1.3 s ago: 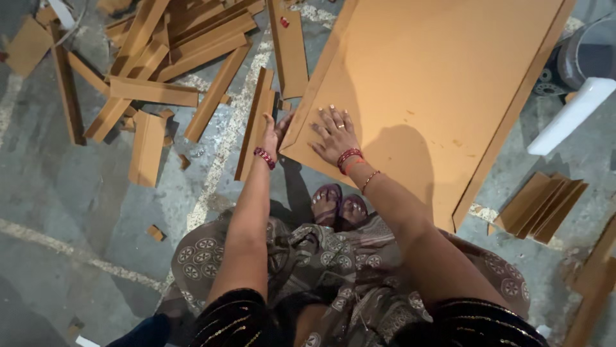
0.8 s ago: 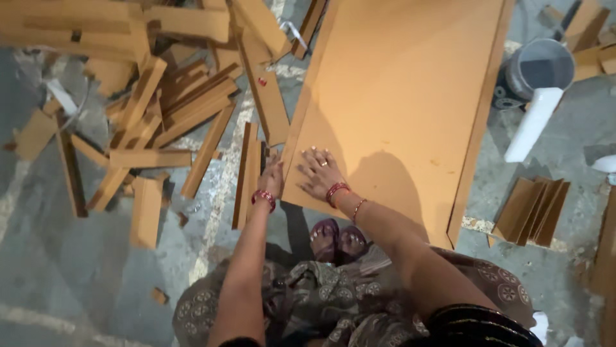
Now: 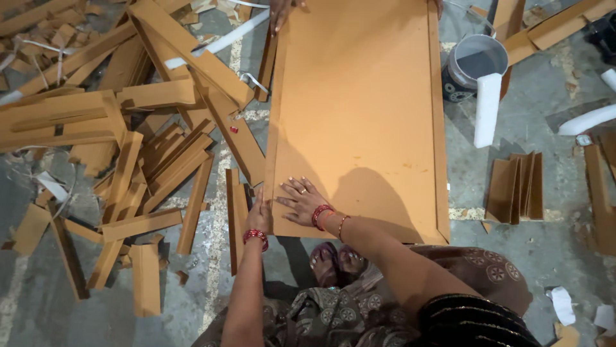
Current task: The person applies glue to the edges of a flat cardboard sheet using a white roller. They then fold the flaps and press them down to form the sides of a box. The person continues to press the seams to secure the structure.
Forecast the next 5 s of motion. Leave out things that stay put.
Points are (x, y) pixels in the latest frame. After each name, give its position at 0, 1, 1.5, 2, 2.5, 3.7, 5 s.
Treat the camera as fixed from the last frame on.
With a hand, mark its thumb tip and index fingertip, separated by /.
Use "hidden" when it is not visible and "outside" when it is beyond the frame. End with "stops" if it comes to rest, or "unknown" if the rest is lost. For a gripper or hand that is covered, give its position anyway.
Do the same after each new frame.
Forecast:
left hand: (265, 199)/(261, 185) (269, 196)/(260, 184) (271, 200)/(263, 189) (247, 189)/(253, 195) (250, 187)/(243, 181) (262, 191)/(258, 193) (261, 190)/(257, 192)
right hand: (285, 217)/(277, 199) (299, 229)/(296, 207) (387, 203)/(389, 189) (453, 172)/(457, 167) (431, 184)/(440, 177) (433, 183)/(427, 190) (433, 182)/(429, 192)

